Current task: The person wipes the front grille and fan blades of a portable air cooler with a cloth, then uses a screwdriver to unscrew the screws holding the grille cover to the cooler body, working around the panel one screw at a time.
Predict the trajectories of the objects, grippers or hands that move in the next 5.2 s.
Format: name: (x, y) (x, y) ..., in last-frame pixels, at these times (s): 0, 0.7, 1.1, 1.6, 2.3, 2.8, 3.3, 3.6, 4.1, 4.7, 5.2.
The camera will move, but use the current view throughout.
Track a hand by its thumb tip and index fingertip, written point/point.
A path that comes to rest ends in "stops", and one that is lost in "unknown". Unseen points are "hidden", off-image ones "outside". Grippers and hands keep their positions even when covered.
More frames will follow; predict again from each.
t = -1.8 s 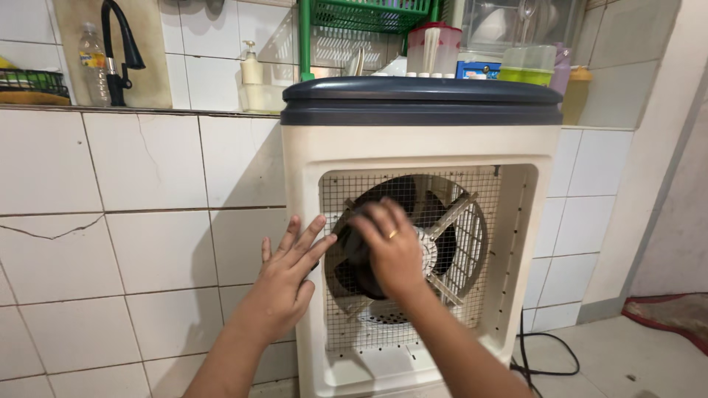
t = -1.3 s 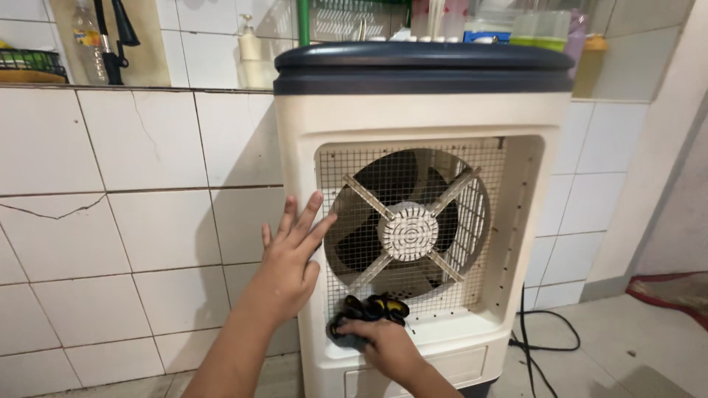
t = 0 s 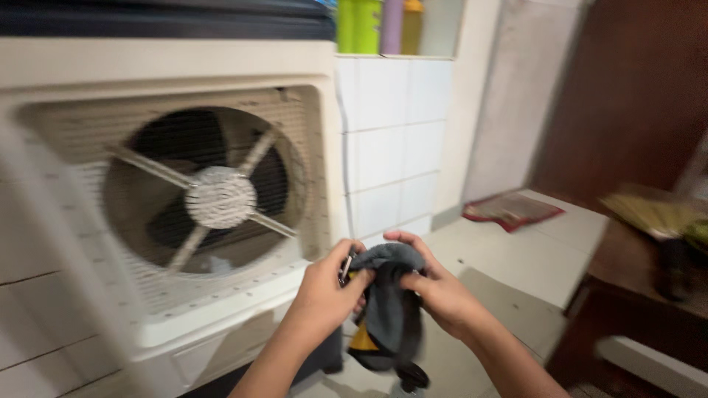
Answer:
dark grey and yellow cloth: (387, 304) (436, 321) (413, 362) stops
red-handled screwdriver: (347, 266) (408, 290) (408, 280) (483, 245) (702, 256) (704, 253) (615, 242) (486, 267) (293, 247) (270, 236) (363, 241)
small metal screw: hidden hidden hidden hidden hidden hidden (691, 235) hidden hidden hidden (304, 227)
left hand: (372, 272)/(365, 253) (419, 300)/(420, 275) (418, 292)/(423, 266) (495, 243)/(502, 246) outside outside (644, 232)/(645, 236) (506, 227)/(505, 227) (307, 209)/(307, 203) (272, 198)/(258, 189) (304, 231)/(278, 194)
right hand: (402, 280)/(393, 241) (448, 332)/(433, 306) (432, 378)/(409, 353) (501, 289)/(490, 262) outside outside (689, 261)/(703, 238) (517, 242)/(525, 217) (311, 257)/(330, 222) (272, 249)/(278, 222) (363, 248)/(357, 234)

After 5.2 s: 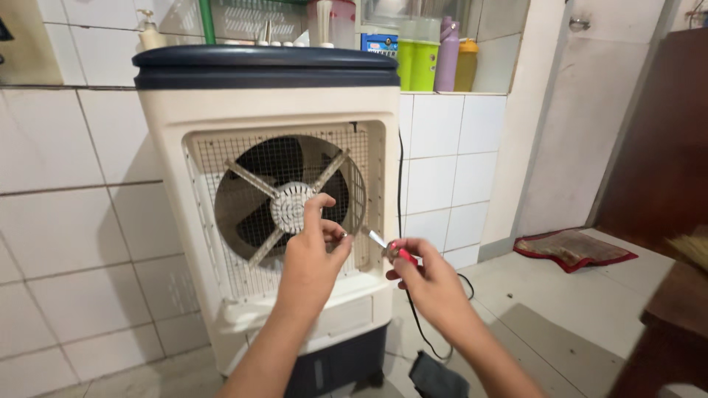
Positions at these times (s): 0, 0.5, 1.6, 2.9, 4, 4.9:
red-handled screwdriver: (399, 253) (399, 254) (270, 165) (262, 148) stops
left hand: (347, 238)/(328, 204) (377, 272)/(373, 234) (226, 167)/(193, 147) (221, 161)/(174, 136) stops
right hand: (399, 260)/(394, 247) (376, 267)/(387, 267) (247, 168)/(256, 165) (238, 146)/(249, 148) (235, 146)/(245, 149) (241, 147)/(251, 147)

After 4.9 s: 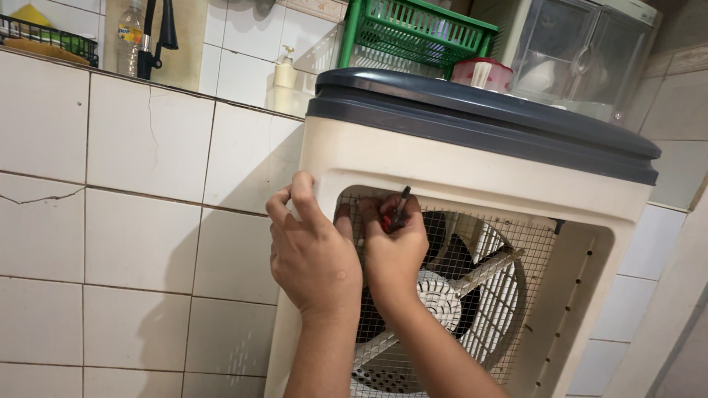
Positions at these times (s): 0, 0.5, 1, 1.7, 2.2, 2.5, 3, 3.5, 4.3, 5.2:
red-handled screwdriver: (394, 217) (391, 214) (386, 213) (393, 216) (408, 241) (402, 223) (368, 209) (356, 213) (357, 229) (348, 234)
left hand: (340, 218)/(301, 178) (341, 217)/(300, 177) (336, 211)/(333, 186) (350, 209)/(340, 223) (355, 220)/(348, 221) (353, 216)/(346, 225) (347, 203)/(334, 225) (345, 214)/(343, 214) (347, 234)/(351, 215) (351, 245)/(355, 217)
right hand: (367, 207)/(380, 210) (364, 204)/(376, 209) (364, 210)/(375, 205) (365, 206)/(371, 211) (398, 245)/(407, 236) (394, 232)/(399, 205) (387, 231)/(377, 201) (353, 227)/(377, 224) (336, 259)/(372, 232) (377, 297)/(380, 286)

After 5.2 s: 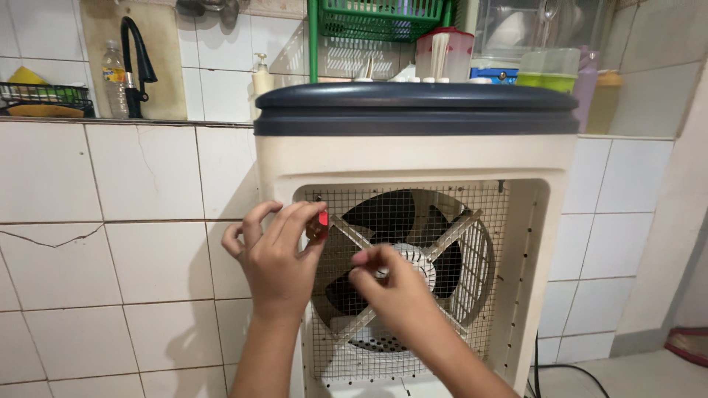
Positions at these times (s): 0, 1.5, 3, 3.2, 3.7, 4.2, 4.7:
red-handled screwdriver: (319, 222) (330, 211) (338, 208) (328, 214) (326, 210) (332, 213) (327, 224)
left hand: (324, 231)/(319, 207) (329, 213)/(333, 203) (328, 208)/(338, 204) (323, 215)/(335, 200) (318, 223)/(319, 176) (325, 203)/(309, 171) (330, 205)/(322, 187)
right hand: (354, 270)/(358, 261) (390, 218)/(379, 112) (342, 230)/(356, 186) (330, 229)/(342, 198) (327, 231)/(347, 215) (317, 218)/(347, 223) (338, 189)/(330, 239)

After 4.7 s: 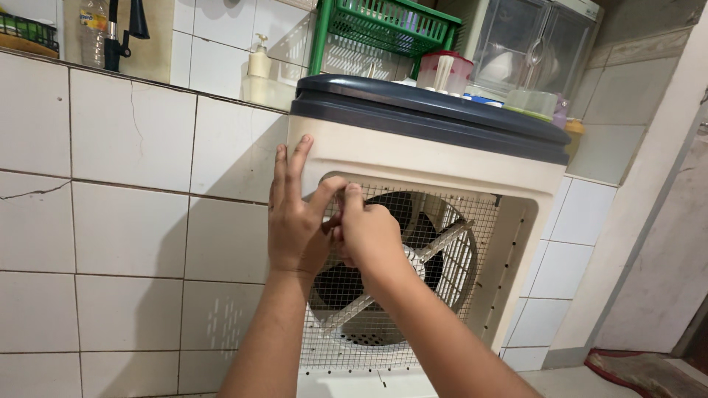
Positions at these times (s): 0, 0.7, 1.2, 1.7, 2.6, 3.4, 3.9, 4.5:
red-handled screwdriver: (336, 216) (346, 207) (348, 205) (346, 199) (352, 204) (357, 207) (344, 209) (348, 205)
left hand: (343, 198)/(340, 180) (347, 205)/(339, 185) (343, 200)/(335, 179) (342, 200)/(336, 184) (335, 203)/(331, 176) (358, 210)/(347, 190) (343, 204)/(343, 190) (340, 196)/(334, 180)
right hand: (352, 184)/(337, 230) (345, 220)/(363, 212) (336, 205)/(360, 225) (359, 183)/(345, 230) (342, 208)/(363, 214) (370, 192)/(357, 210) (354, 189)/(350, 240) (338, 221)/(343, 205)

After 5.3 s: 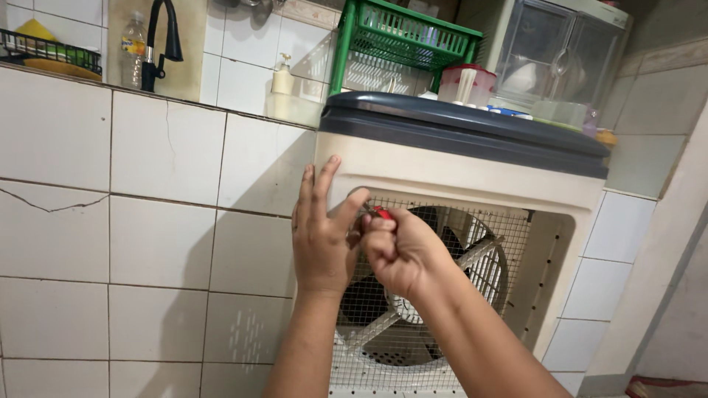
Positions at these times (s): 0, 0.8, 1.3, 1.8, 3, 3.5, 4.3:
red-handled screwdriver: (378, 213) (372, 212) (394, 263) (392, 298) (390, 343) (380, 356) (383, 356)
left hand: (368, 216)/(364, 195) (369, 214)/(363, 204) (361, 220)/(357, 202) (354, 224)/(347, 220) (352, 226)/(349, 208) (355, 229)/(348, 212) (313, 258)/(353, 215)
right hand: (394, 207)/(378, 219) (358, 229)/(390, 205) (396, 279)/(397, 277) (405, 308)/(409, 272) (398, 354)/(399, 330) (392, 360)/(390, 340) (388, 361)/(391, 338)

